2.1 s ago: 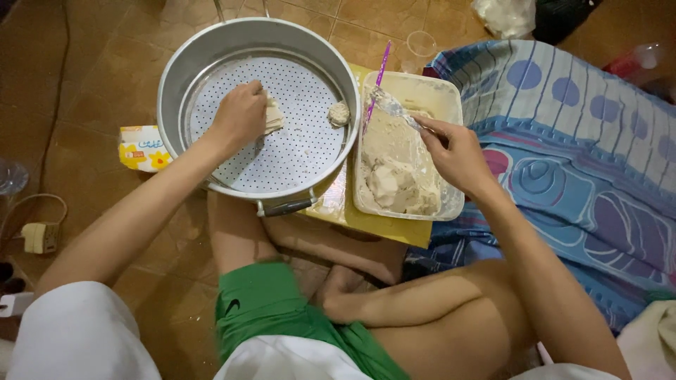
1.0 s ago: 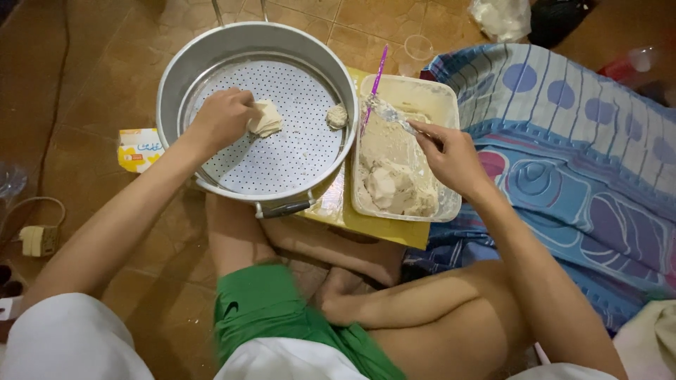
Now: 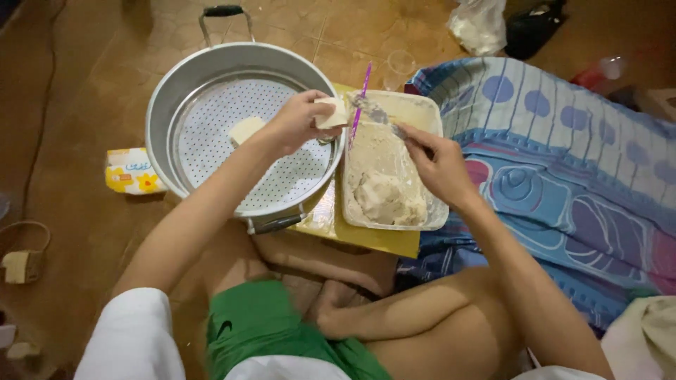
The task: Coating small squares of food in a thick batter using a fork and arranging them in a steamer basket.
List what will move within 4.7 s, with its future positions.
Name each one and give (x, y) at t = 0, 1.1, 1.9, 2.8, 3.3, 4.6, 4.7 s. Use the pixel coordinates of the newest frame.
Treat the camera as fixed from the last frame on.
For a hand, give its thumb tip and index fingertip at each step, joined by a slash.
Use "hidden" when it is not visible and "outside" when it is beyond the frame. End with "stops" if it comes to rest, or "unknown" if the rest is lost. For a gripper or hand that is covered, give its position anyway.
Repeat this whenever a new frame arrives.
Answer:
metal fork: (390, 123) (380, 134) (377, 139) (378, 137) (382, 135) (392, 162) (390, 169)
pale square dumpling wrapper: (332, 112) (349, 114) (348, 116) (346, 118) stops
left hand: (334, 108)/(335, 102) (344, 117)/(348, 107) (349, 120)/(352, 109) (343, 119)/(354, 107) (346, 125)/(353, 108) (339, 123)/(351, 110) (339, 125)/(352, 111)
right hand: (407, 139)/(397, 123) (407, 149)/(387, 139) (396, 155)/(381, 139) (404, 153)/(385, 141) (407, 150)/(388, 137) (419, 169)/(397, 164) (422, 179)/(394, 171)

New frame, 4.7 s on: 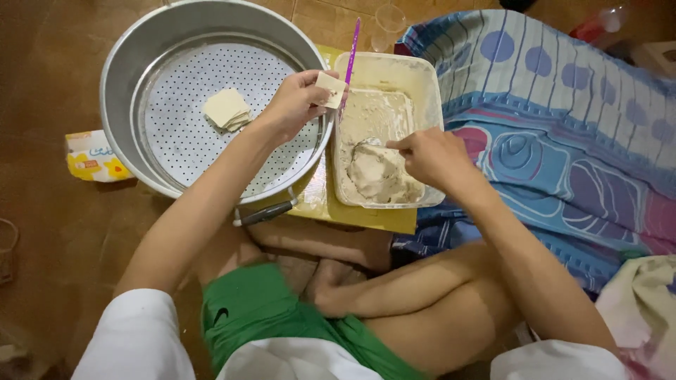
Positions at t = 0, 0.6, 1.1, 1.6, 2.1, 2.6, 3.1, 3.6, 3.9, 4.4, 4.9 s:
metal fork: (384, 145) (386, 138) (369, 111) (377, 108) (375, 109) (375, 108) (386, 98) (408, 150) (401, 150) (392, 156) (390, 140)
left hand: (328, 98)/(341, 80) (326, 83)/(338, 77) (331, 77)/(344, 81) (333, 96)/(343, 82) (329, 91)/(338, 74) (330, 89)/(340, 72) (324, 86)/(337, 74) (331, 97)/(340, 80) (335, 98)/(342, 79) (337, 102)/(348, 83) (329, 96)/(344, 84)
right hand: (420, 155)/(389, 146) (403, 150)/(391, 143) (391, 132)/(373, 113) (403, 124)/(383, 109) (403, 126)/(384, 115) (402, 125)/(382, 109) (411, 121)/(393, 102) (443, 153)/(412, 151) (422, 161)/(407, 155) (412, 174)/(395, 160) (415, 151)/(393, 144)

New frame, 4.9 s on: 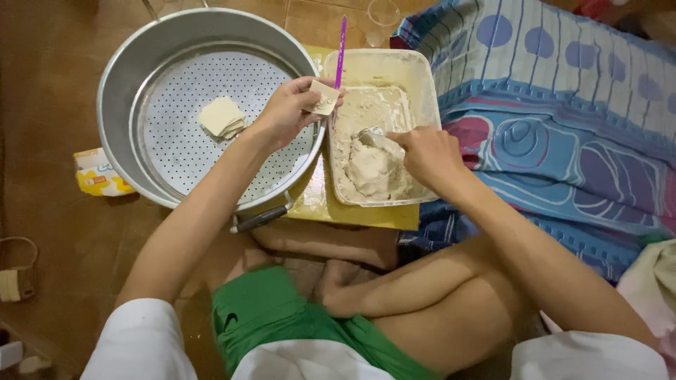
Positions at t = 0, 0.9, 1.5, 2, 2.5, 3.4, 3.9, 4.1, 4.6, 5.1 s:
metal fork: (386, 136) (364, 112) (364, 106) (357, 111) (361, 108) (363, 102) (358, 103) (354, 107) (355, 101) (349, 103)
pale square dumpling wrapper: (322, 98) (323, 91) (320, 88) (318, 85) (319, 85) (313, 84) stops
left hand: (319, 96)/(334, 82) (325, 95)/(336, 76) (321, 94)/(328, 70) (321, 90)/(325, 65) (317, 88)/(323, 64) (316, 83)/(324, 63) (315, 83)/(318, 61) (312, 83)/(314, 58) (313, 80)/(321, 61) (310, 79)/(315, 52)
right hand: (412, 146)/(390, 139) (389, 131)/(368, 115) (392, 129)/(369, 111) (385, 133)/(362, 116) (387, 130)/(365, 111) (394, 123)/(368, 107) (389, 126)/(363, 108) (386, 128)/(360, 111) (387, 122)/(361, 105) (379, 127)/(354, 106)

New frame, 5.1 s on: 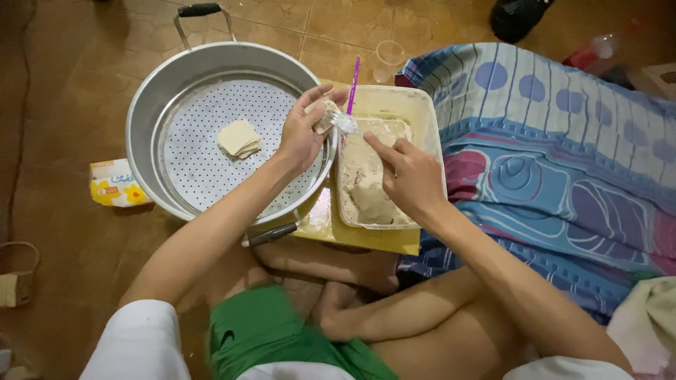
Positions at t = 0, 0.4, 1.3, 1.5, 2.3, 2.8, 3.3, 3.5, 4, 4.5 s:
metal fork: (360, 132) (357, 135) (406, 157) (407, 165) (402, 171) (403, 136) (368, 135) stops
left hand: (325, 109)/(331, 85) (322, 109)/(329, 82) (331, 121)/(332, 94) (331, 119)/(324, 92) (340, 130)/(332, 93) (328, 111)/(330, 92) (332, 120)/(333, 84) (334, 122)/(335, 82) (329, 119)/(329, 76) (327, 117)/(326, 74)
right hand: (386, 155)/(364, 134) (386, 155)/(361, 137) (439, 162)/(410, 159) (440, 166)/(412, 167) (438, 184)/(404, 171) (436, 153)/(409, 140) (398, 152)/(372, 136) (401, 153)/(373, 134) stops

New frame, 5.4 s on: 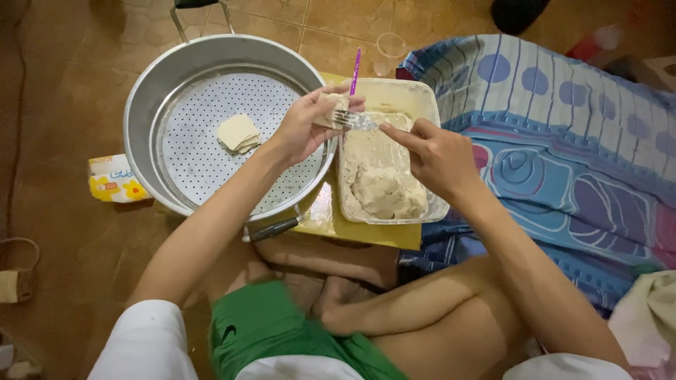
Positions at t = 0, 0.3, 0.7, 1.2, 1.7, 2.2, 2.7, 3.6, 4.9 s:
metal fork: (375, 125) (373, 122) (365, 126) (412, 122) (420, 167) (409, 168) (403, 111) (373, 123) (374, 126)
left hand: (334, 106)/(347, 85) (330, 101)/(339, 78) (325, 98)/(334, 80) (319, 94)/(331, 86) (331, 107)/(336, 93) (329, 108)/(335, 93) (330, 90)/(346, 96) (331, 117)/(341, 84) (333, 110)/(335, 98)
right hand: (413, 139)/(380, 127) (404, 142)/(379, 125) (397, 148)/(370, 129) (436, 137)/(417, 122) (456, 171)/(422, 167) (435, 181)/(425, 185) (425, 133)/(407, 114) (401, 146)/(378, 128) (409, 140)/(378, 127)

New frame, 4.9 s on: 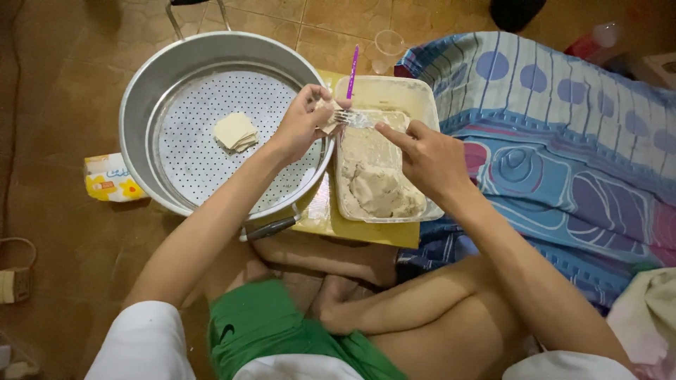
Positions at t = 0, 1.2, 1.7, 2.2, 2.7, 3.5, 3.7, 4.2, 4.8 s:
metal fork: (372, 125) (363, 129) (376, 122) (424, 162) (418, 169) (411, 165) (408, 163) (405, 124) (376, 123)
left hand: (331, 108)/(333, 96) (325, 104)/(335, 89) (324, 101)/(334, 90) (328, 109)/(332, 90) (333, 112)/(334, 91) (330, 114)/(335, 92) (331, 116)/(336, 93) (328, 104)/(338, 93) (322, 91)/(341, 85)
right hand: (407, 138)/(376, 125) (393, 150)/(367, 132) (401, 140)/(378, 124) (459, 169)/(430, 169) (450, 176)/(422, 170) (442, 173)/(412, 164) (440, 172)/(409, 160) (421, 139)/(407, 125) (400, 137)/(380, 121)

